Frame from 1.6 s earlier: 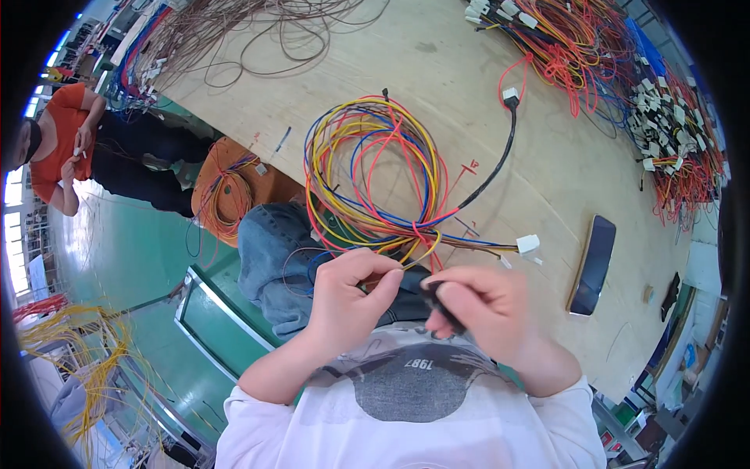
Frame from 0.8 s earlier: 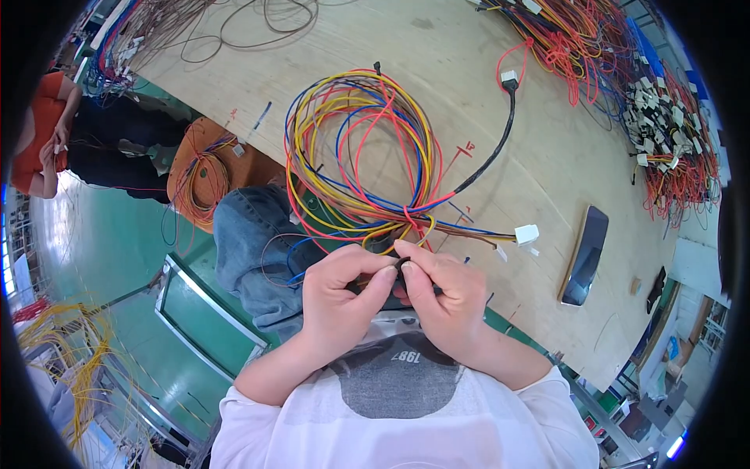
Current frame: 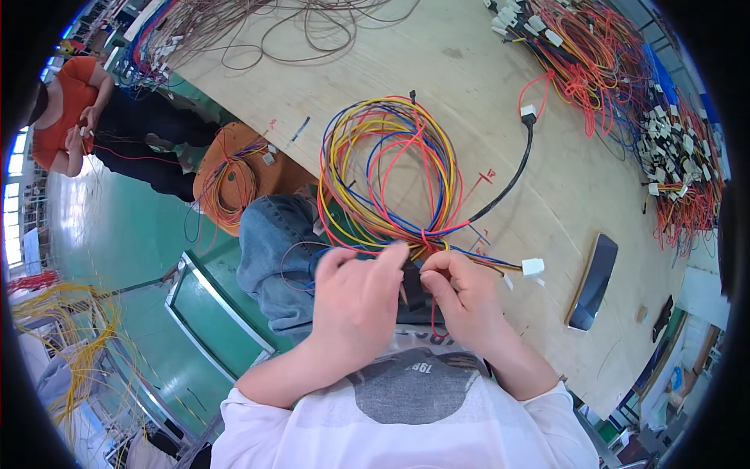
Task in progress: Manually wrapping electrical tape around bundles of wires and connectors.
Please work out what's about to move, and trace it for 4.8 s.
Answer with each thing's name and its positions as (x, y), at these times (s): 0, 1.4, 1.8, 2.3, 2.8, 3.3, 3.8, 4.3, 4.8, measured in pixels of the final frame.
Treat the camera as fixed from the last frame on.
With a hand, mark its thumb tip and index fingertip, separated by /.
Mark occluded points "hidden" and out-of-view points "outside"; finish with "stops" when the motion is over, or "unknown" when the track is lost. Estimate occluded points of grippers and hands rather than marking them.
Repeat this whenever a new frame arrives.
black electrical tape roll: (412, 286) (489, 322) (489, 308) (498, 286) (506, 263) (556, 199) (481, 201) (428, 181) (535, 261)
coiled multicolor wire harness with taped branch: (390, 182) (391, 198) (394, 182) (383, 186) (364, 167) (370, 175) (375, 167) (371, 158) hidden
left hand: (396, 279)/(405, 254) (483, 300)/(492, 299) (485, 276)/(473, 276) (456, 228)/(442, 252) (370, 250)/(363, 248) (468, 176)/(500, 146) (419, 244)/(409, 216) (418, 241)/(409, 211) unknown
right hand: (426, 278)/(428, 274) (505, 301)/(501, 281) (484, 288)/(477, 292) (528, 268)/(521, 276) (492, 279)/(506, 259) (527, 219)/(548, 201) (477, 232)/(473, 214) (417, 223)/(413, 192) (519, 263)/(531, 259)

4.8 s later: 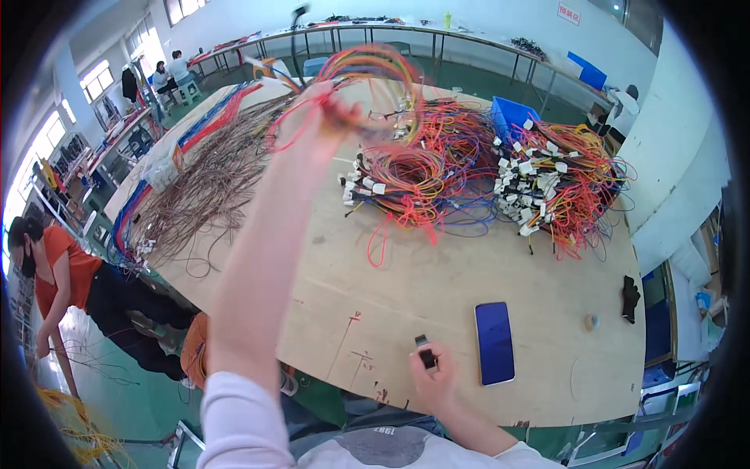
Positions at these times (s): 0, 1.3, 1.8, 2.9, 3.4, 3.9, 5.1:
black electrical tape roll: (425, 352) (435, 335) (452, 340) (417, 302) (422, 305) (430, 353) (430, 370)
coiled multicolor wire harness with white connectors: (200, 360) (212, 367) (286, 314) (319, 331) (322, 327) (316, 329) (307, 336)
left hand: (317, 88)/(325, 95) (203, 357)/(200, 356) (315, 349)/(311, 333) (389, 355)/(386, 344) (372, 362)/(377, 350) (356, 345)/(348, 333) (413, 384)/(412, 361)
right hand: (413, 359)/(420, 352) (429, 353)/(431, 333) (447, 358)/(453, 338) (412, 326)/(408, 305) (412, 321)/(416, 298) (423, 364)/(429, 347) (431, 389)/(422, 369)

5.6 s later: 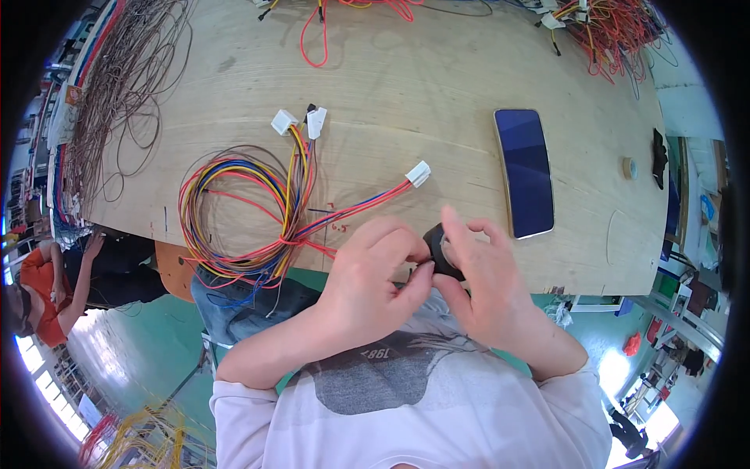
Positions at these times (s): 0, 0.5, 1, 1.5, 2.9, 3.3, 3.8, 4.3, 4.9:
black electrical tape roll: (446, 251) (448, 233) (437, 213) (436, 209) (436, 203) (436, 198) stops
left hand: (426, 264)/(416, 263) (399, 192)/(394, 192) (384, 172)/(377, 173) (385, 165)/(375, 171) (386, 149)/(385, 157) (383, 152)/(380, 162) stops
right hand: (437, 279)/(439, 219) (431, 208)/(430, 219) (416, 179)/(427, 199) (413, 174)/(419, 193) (413, 165)/(418, 185) stops

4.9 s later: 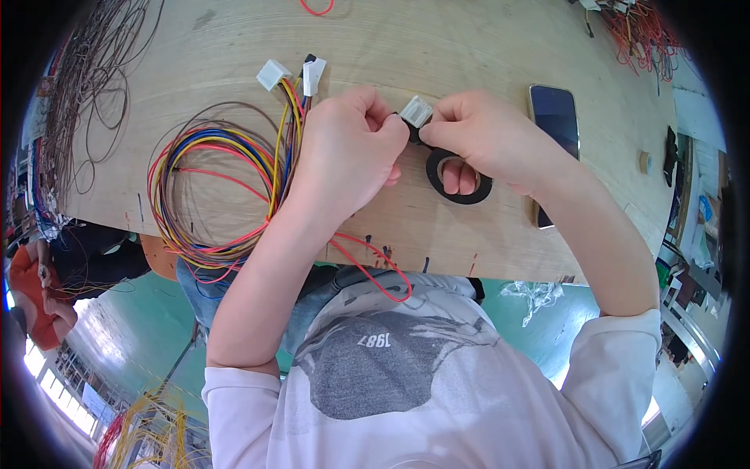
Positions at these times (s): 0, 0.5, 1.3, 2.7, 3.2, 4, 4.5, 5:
left hand: (400, 123)/(391, 134) (396, 119)/(389, 131) (391, 110)/(389, 124) (408, 97)/(403, 113) (404, 100)/(400, 116) (408, 98)/(402, 116) (396, 107)/(391, 117) (395, 108)/(366, 120)
right hand: (433, 135)/(437, 154) (430, 133)/(434, 152) (431, 129)/(433, 156) (431, 122)/(440, 139) (439, 130)/(440, 147) (434, 127)/(440, 142) (431, 136)/(446, 152) (430, 138)/(438, 152)

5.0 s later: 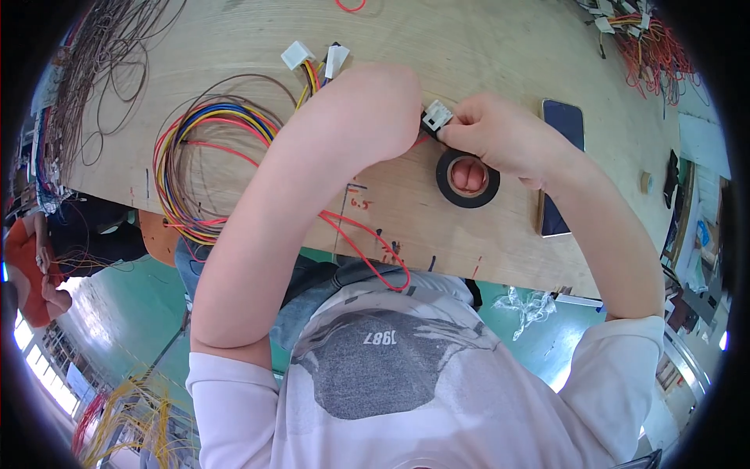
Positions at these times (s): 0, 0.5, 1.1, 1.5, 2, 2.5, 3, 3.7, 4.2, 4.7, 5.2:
black electrical tape roll: (468, 176) (468, 171) (446, 192) (440, 202) (410, 188) (383, 126) (325, 125) (368, 332) (407, 296) (434, 287) (419, 261)
coiled multicolor wire harness with white connectors: (223, 166) (229, 166) (216, 179) (213, 182) (210, 186) (208, 187) (189, 192) (202, 190) (209, 191) stops
left hand: (414, 108)/(385, 117) (409, 120)/(417, 109) (406, 147)/(415, 135) (434, 188)/(422, 147) (443, 233)/(415, 150) (409, 185)/(420, 103) (338, 171)/(384, 121) (400, 341)/(373, 279) (408, 292)/(400, 258) (460, 283)/(408, 244) (446, 275)/(426, 232)
right hand: (445, 140)/(452, 154) (444, 128)/(451, 144) (448, 163)/(445, 169) (435, 180)/(427, 167) (421, 175)/(424, 164) (428, 211)/(432, 173) (427, 237)/(437, 206) (415, 213)/(409, 195) (415, 181)/(411, 174) (404, 171)/(400, 164) (401, 183)/(398, 176)

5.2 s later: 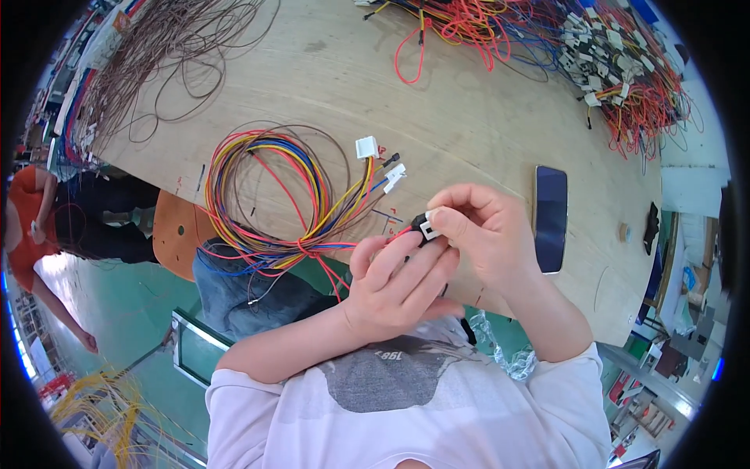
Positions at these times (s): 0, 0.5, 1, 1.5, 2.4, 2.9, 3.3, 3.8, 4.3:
black electrical tape roll: (439, 281) (409, 187) (355, 179) (390, 289) (419, 267) (423, 190) (410, 182) (335, 247) (391, 228)
coiled multicolor wire harness with white connectors: (275, 199) (267, 199) (259, 200) (266, 204) (265, 202) (257, 194) (270, 205) (261, 209) (256, 209)
left hand: (458, 296)/(448, 257) (416, 241)/(377, 166) (376, 195)/(388, 183) (387, 307)/(390, 237) (436, 237)/(419, 236) (421, 240)/(418, 221) (421, 225)/(394, 165) (333, 305)/(362, 180) (391, 199)/(396, 183)
right hand: (436, 216)/(433, 212) (435, 217)/(428, 201) (435, 226)/(426, 210) (435, 224)/(429, 209) (445, 201)/(441, 188) (443, 208)/(441, 204) (428, 200)/(429, 193) (431, 176)/(436, 178) (385, 206)/(392, 177)

